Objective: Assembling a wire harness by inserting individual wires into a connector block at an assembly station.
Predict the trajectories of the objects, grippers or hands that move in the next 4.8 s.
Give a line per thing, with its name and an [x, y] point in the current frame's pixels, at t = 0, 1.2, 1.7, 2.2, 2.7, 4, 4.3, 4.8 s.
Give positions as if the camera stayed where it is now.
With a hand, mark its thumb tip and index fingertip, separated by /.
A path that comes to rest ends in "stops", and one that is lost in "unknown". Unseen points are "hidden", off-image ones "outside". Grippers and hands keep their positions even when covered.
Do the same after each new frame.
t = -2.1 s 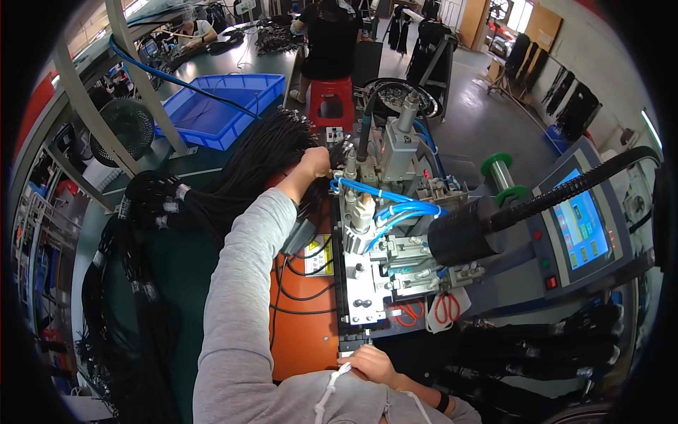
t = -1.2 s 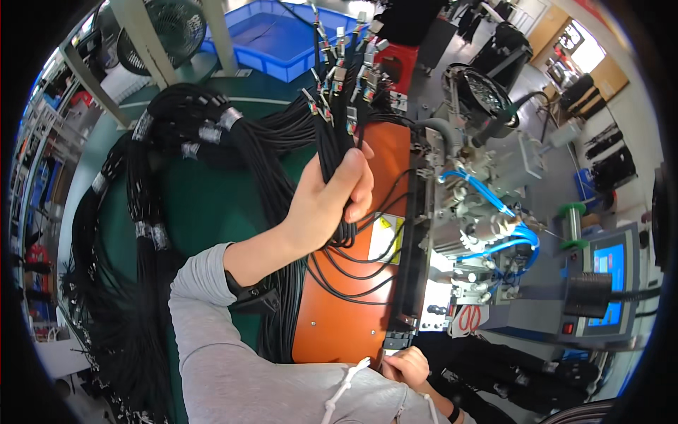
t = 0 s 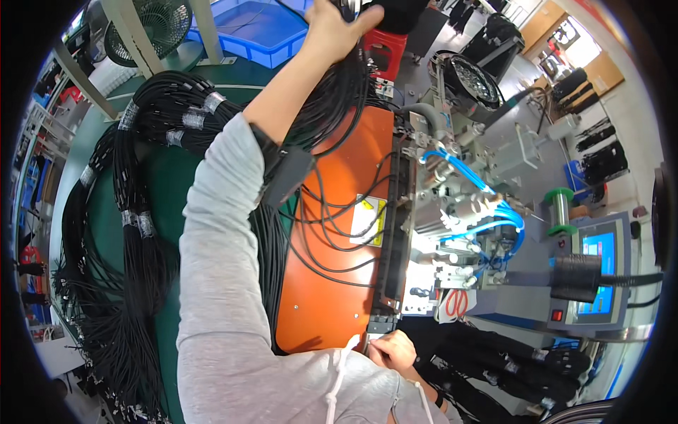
bunch of black cables with metal connectors: [344, 64] [378, 157] hidden hidden hidden hidden hidden hidden
bunch of black cables with stripped colored ends: [271, 249] [350, 277] [326, 277] [344, 277] [335, 282] [321, 287] [322, 282] [324, 278]
single black cable with colored wires: hidden hidden hidden [405, 327] [405, 329] [394, 311] [394, 312] hidden
left hand: [367, 16]/outside [342, 323]/[355, 302] [379, 329]/[403, 325] [397, 333]/[405, 322] [396, 331]/[398, 323] [377, 324]/[392, 313] stops
right hand: [367, 347]/[370, 344] [348, 323]/[337, 305] [417, 347]/[408, 340] [402, 334]/[413, 324] [404, 332]/[418, 325] [402, 313]/[404, 315] [402, 309]/[404, 310] [399, 336]/[405, 334]

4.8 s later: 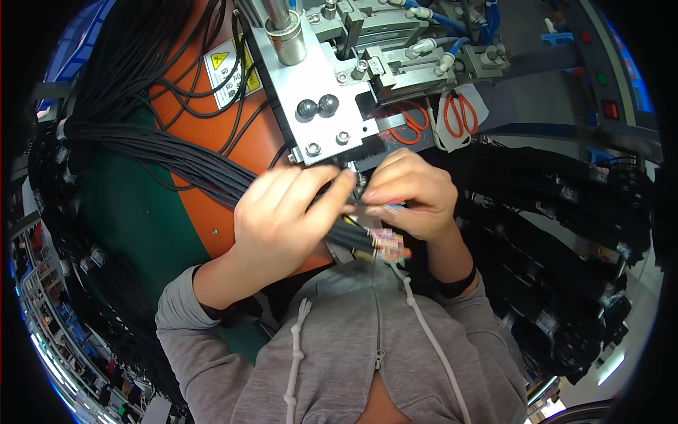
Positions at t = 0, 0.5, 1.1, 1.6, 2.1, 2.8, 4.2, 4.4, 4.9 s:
bunch of black cables with stripped colored ends: [228, 180] [227, 182] [230, 184] [232, 198] [232, 188] [227, 185] [221, 181] [226, 182] [231, 182]
single black cable with colored wires: [363, 208] [355, 195] [358, 185] [352, 167] [350, 165] [351, 166] hidden hidden hidden
single black cable with colored wires: hidden hidden hidden hidden hidden hidden [352, 193] [354, 183] [357, 178]
left hand: [331, 196]/[336, 178] [342, 203]/[338, 180] [330, 202]/[344, 175] [325, 212]/[345, 173] [329, 199]/[353, 165] [319, 199]/[341, 169] [339, 204]/[337, 184] [340, 201]/[342, 182] [327, 199]/[343, 177]
right hand: [368, 204]/[373, 197] [353, 198]/[367, 176] [375, 192]/[382, 184] [368, 165]/[373, 167] [362, 164]/[368, 164] [362, 162]/[368, 162] [340, 205]/[352, 191] [355, 185]/[370, 174] [365, 180]/[383, 176]

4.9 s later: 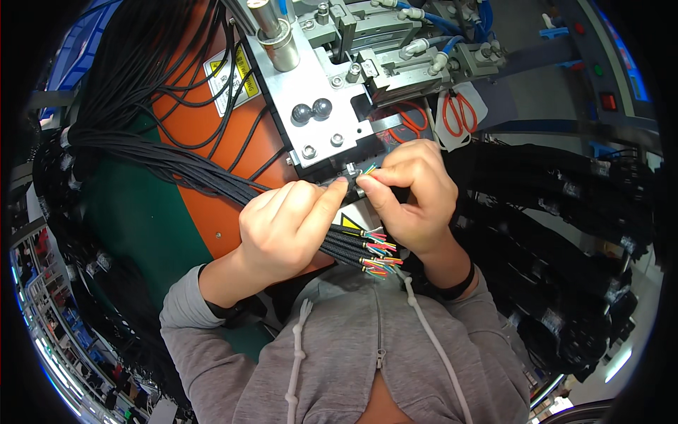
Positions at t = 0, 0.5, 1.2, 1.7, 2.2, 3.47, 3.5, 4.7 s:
bunch of black cables with stripped colored ends: [231, 188] [231, 192] [231, 192] [226, 194] [223, 190] [230, 203] [230, 203] [224, 192]
single black cable with colored wires: hidden hidden hidden hidden [354, 197] [349, 170] [348, 170] [341, 166]
left hand: [324, 201]/[339, 180] [326, 203]/[348, 180] [320, 199]/[341, 172] [309, 200]/[313, 186] [342, 207]/[337, 186] [322, 210]/[342, 177] [321, 210]/[341, 177] [323, 196]/[340, 168]
right hand: [360, 181]/[377, 177] [369, 184]/[375, 179] [357, 165]/[363, 166] [362, 165]/[369, 155] [358, 207]/[367, 180] [362, 166]/[369, 167] [362, 167]/[370, 168] [356, 161]/[362, 156]

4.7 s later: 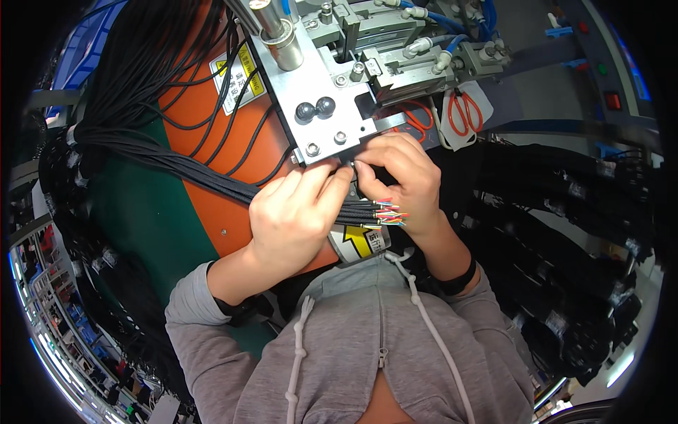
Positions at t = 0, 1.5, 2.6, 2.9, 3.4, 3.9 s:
single black cable with colored wires: hidden [355, 183] [354, 166] [350, 166] hidden hidden
single black cable with colored wires: hidden hidden hidden hidden [374, 204] [363, 196]
left hand: [330, 193]/[348, 165] [340, 201]/[344, 182] [331, 199]/[350, 169] [328, 196]/[338, 173] [350, 202]/[360, 177] [350, 206]/[342, 184]
right hand: [364, 159]/[370, 154] [365, 181]/[381, 175] [362, 164]/[369, 163] [362, 157]/[370, 159] [369, 211]/[377, 204] [358, 200]/[374, 177]

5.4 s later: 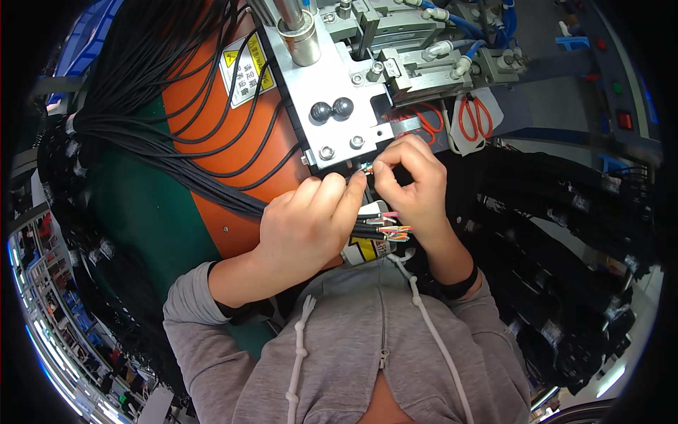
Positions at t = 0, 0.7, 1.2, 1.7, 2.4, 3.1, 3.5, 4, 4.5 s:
single black cable with colored wires: hidden hidden [374, 199] [365, 191] [365, 169] [360, 168] [358, 171] hidden hidden
single black cable with colored wires: hidden hidden hidden hidden hidden hidden hidden [385, 205] [364, 192]
left hand: [335, 203]/[357, 170] [322, 200]/[329, 184] [347, 206]/[355, 185] [354, 203]/[351, 186] [338, 209]/[368, 177] [339, 196]/[351, 173] [324, 206]/[330, 185] [360, 216]/[359, 195] [351, 210]/[352, 190]
right hand: [378, 163]/[383, 165] [375, 171]/[381, 160] [384, 196]/[394, 186] [361, 198]/[379, 183] [380, 168]/[387, 170] [371, 166]/[376, 164] [376, 166]/[378, 157] [380, 213]/[395, 197] [367, 193]/[379, 178]

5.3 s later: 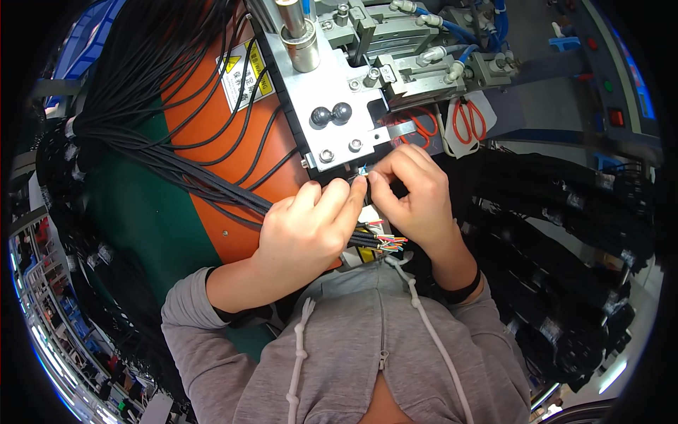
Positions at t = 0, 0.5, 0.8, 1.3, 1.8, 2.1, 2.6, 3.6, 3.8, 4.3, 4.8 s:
bunch of black cables with stripped colored ends: [244, 199] [243, 188] [239, 187] [240, 189] [237, 190] [234, 190] [240, 186] [244, 197] [244, 191] [241, 191] [240, 185]
single black cable with colored wires: hidden hidden hidden hidden [379, 207] [371, 208] [369, 194] [361, 172] [359, 171] [356, 173] hidden
left hand: [336, 209]/[358, 179] [338, 197]/[352, 175] [338, 198]/[348, 177] [334, 200]/[337, 181] [357, 215]/[358, 194] [359, 218]/[352, 196] [353, 214]/[357, 195] [333, 210]/[358, 176] [336, 203]/[353, 175] [325, 206]/[329, 187] [355, 216]/[360, 190]
right hand: [377, 175]/[382, 175] [370, 169]/[375, 165] [369, 167]/[376, 161] [361, 227]/[366, 215] [361, 218]/[381, 200] [368, 216]/[392, 184] [372, 199]/[388, 188] [373, 166]/[381, 168] [369, 171]/[376, 169] [375, 170]/[376, 160] [375, 246]/[379, 233]

